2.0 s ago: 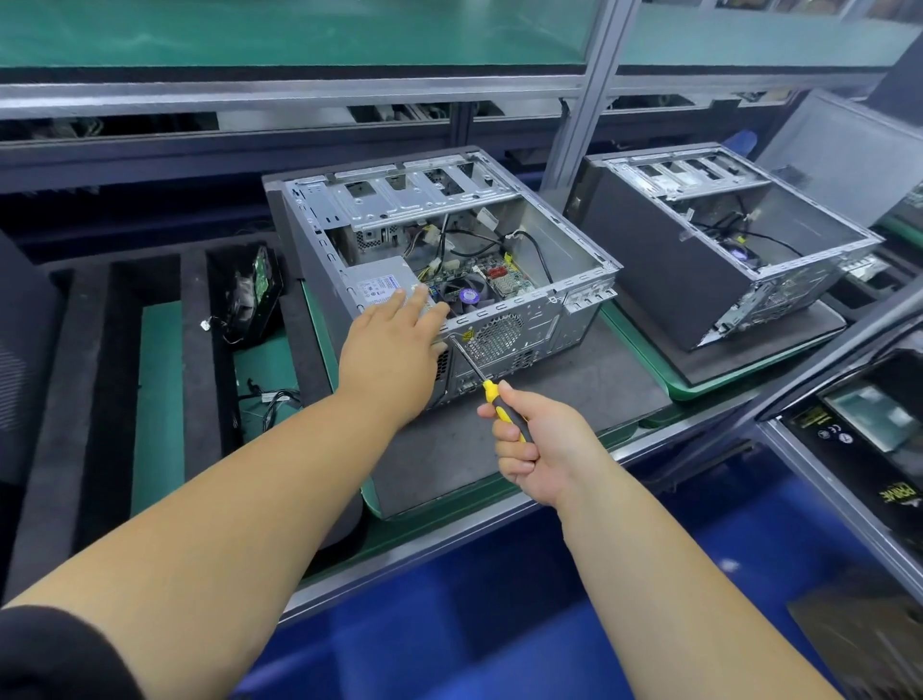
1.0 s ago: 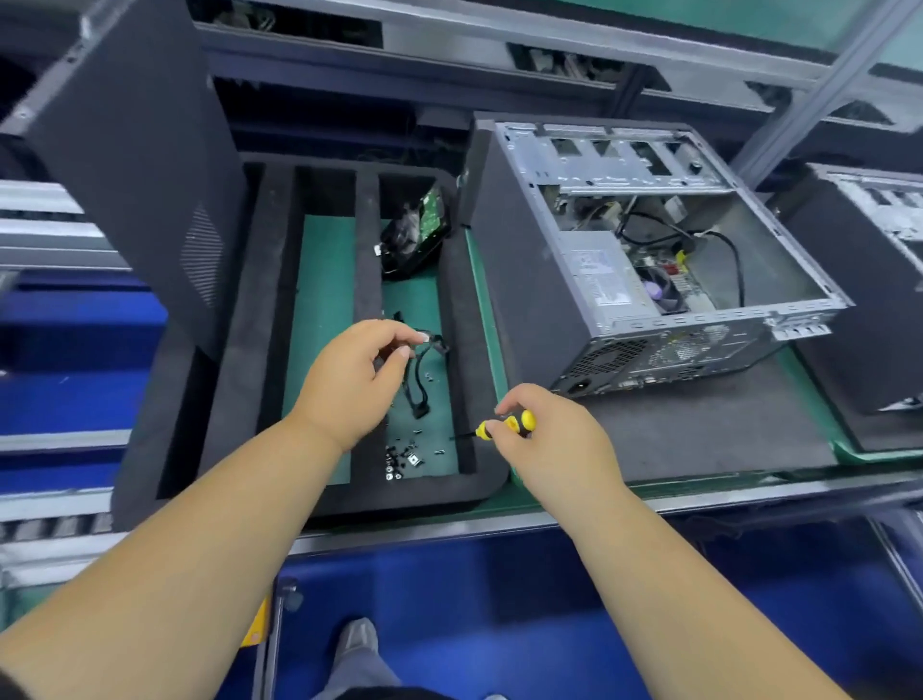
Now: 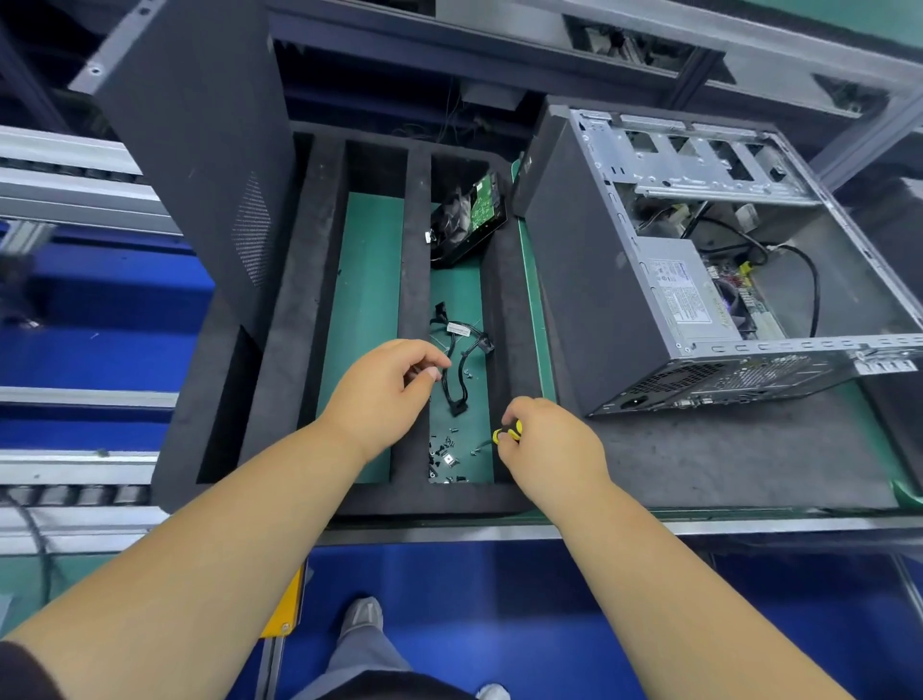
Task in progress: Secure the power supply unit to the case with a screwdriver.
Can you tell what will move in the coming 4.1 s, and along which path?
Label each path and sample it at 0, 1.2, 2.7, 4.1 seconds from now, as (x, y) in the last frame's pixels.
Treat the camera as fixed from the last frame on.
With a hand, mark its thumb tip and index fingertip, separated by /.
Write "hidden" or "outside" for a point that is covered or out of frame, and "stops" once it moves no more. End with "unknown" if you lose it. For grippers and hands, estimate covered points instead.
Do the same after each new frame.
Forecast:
yellow and black screwdriver: (503, 436) (566, 359) (816, 481) (720, 455)
small silver screw: hidden (488, 353) (728, 392) (704, 378)
left hand: (432, 370)/(451, 365) (476, 350)/(485, 349) (694, 392)/(706, 375) (664, 370)/(693, 324)
right hand: (506, 425)/(506, 416) (600, 359)/(593, 352) (833, 491)/(827, 499) (731, 458)/(704, 481)

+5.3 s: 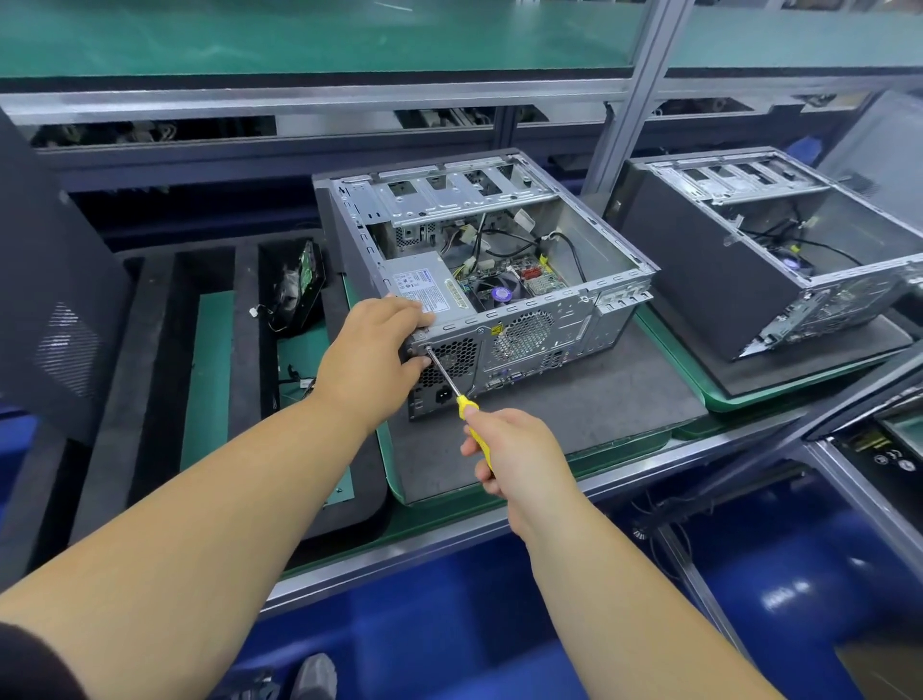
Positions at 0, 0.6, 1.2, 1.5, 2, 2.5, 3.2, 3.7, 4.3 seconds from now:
right hand: (468, 408)/(465, 432) (462, 416)/(467, 441) (454, 410)/(468, 434) (468, 407)/(451, 437) (461, 413)/(467, 433) (478, 396)/(445, 435) (454, 410)/(459, 435) (468, 397)/(449, 433) (474, 411)/(444, 437)

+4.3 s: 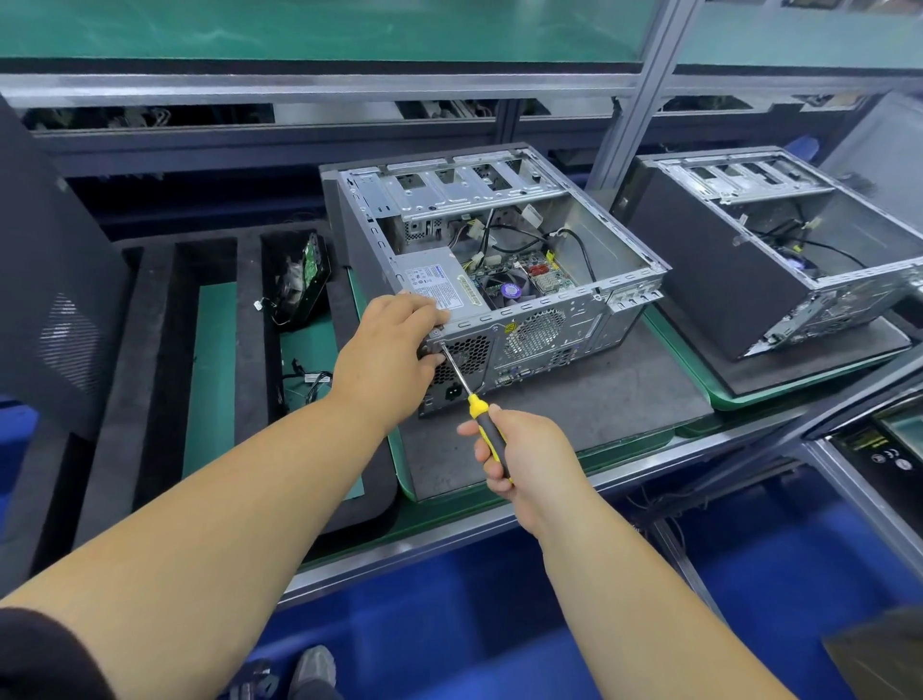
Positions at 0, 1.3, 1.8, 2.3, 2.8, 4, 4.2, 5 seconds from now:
yellow and black screwdriver: (479, 407) (480, 404) (480, 404) (478, 400) (475, 406) (389, 429) (362, 440) (340, 459)
left hand: (436, 355)/(441, 313) (437, 355)/(442, 313) (436, 355)/(443, 315) (435, 355)/(442, 314) (435, 355)/(443, 315) (325, 392)/(346, 354) (288, 422)/(313, 392) (268, 439)/(288, 415)
right hand: (488, 410)/(460, 436) (479, 410)/(496, 438) (485, 405)/(465, 425) (478, 397)/(487, 435) (479, 398)/(459, 434) (401, 432)/(388, 448) (370, 439)/(379, 432) (334, 453)/(338, 445)

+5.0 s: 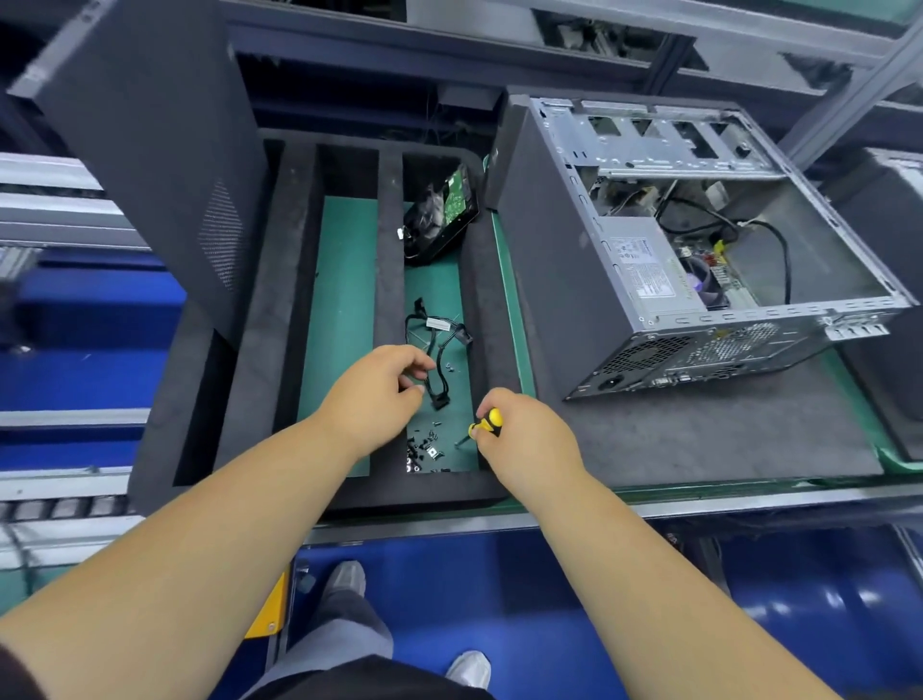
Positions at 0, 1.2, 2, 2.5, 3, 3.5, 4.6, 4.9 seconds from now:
yellow and black screwdriver: (482, 427) (594, 391) (692, 484) (687, 490) (664, 479) (627, 489) (509, 395) (490, 393)
small silver screw: hidden (512, 383) (604, 448) (606, 436) (597, 420) (574, 421) hidden hidden
left hand: (410, 387)/(436, 367) (490, 382)/(500, 384) (579, 441)/(593, 447) (586, 429)/(603, 430) (581, 426)/(591, 422) (558, 411)/(571, 416) (414, 355)/(425, 357) (398, 348)/(408, 351)
right hand: (478, 419)/(481, 411) (610, 384)/(617, 382) (727, 490)/(723, 490) (720, 499)/(709, 505) (696, 493)/(685, 497) (644, 505)/(636, 504) (520, 401)/(528, 397) (493, 394)/(499, 386)

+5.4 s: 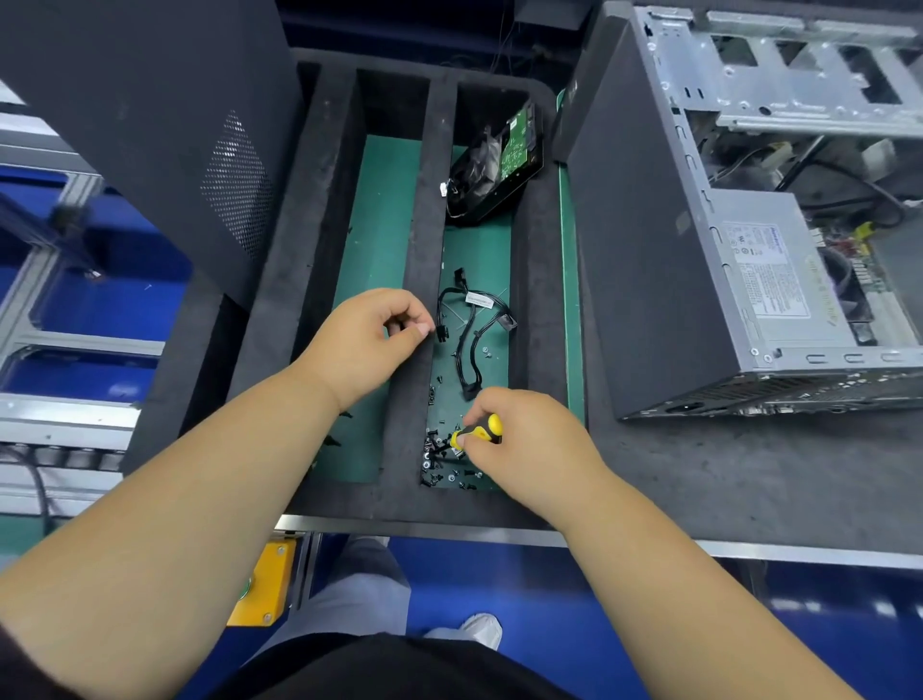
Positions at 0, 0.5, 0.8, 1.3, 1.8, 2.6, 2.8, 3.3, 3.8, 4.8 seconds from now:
yellow and black screwdriver: (469, 436) (511, 399) (564, 378) (604, 399) (658, 425) (794, 631) (757, 622) (703, 545) (688, 513) (679, 509)
small silver screw: hidden (451, 405) (478, 361) (509, 368) (548, 381) (657, 524) (658, 517) (671, 468) (665, 435) (661, 428)
left hand: (420, 329)/(431, 334) (423, 339)/(437, 343) (463, 341)/(466, 359) (495, 351)/(499, 346) (532, 368)/(535, 366) (627, 473)/(633, 499) (636, 468)/(646, 503) (646, 447)/(629, 427) (633, 424)/(620, 404) (633, 416)/(611, 403)
right hand: (461, 431)/(467, 426) (515, 391)/(525, 389) (582, 378)/(585, 374) (625, 402)/(628, 399) (680, 432)/(685, 428) (817, 645)/(827, 646) (774, 638)/(782, 640) (727, 555)/(707, 570) (710, 521)/(689, 539) (701, 506)/(667, 538)

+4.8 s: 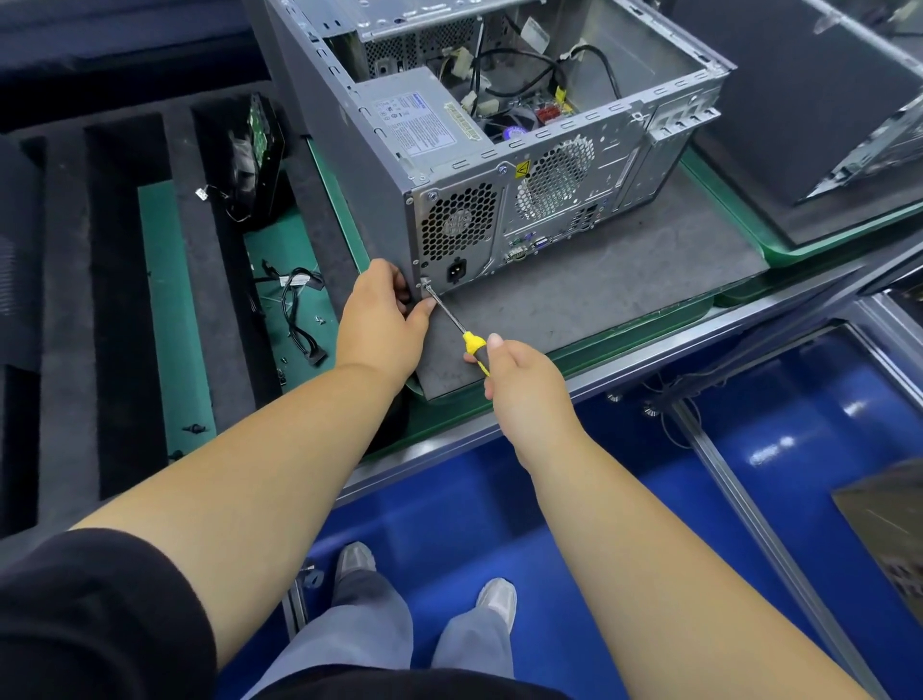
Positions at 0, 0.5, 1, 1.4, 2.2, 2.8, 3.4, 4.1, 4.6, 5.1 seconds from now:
left hand: (427, 298)/(401, 295) (426, 298)/(402, 293) (426, 299)/(403, 294) (427, 300)/(403, 293) (426, 301)/(403, 294) (426, 299)/(404, 293) (422, 303)/(405, 294) (414, 328)/(405, 295) stops
right hand: (490, 333)/(476, 370) (496, 334)/(466, 377) (492, 342)/(479, 381) (480, 350)/(485, 372) (498, 335)/(472, 373) (497, 338)/(469, 382) (479, 348)/(472, 383) (468, 353)/(485, 391) (470, 349)/(476, 387) (482, 340)/(462, 372)

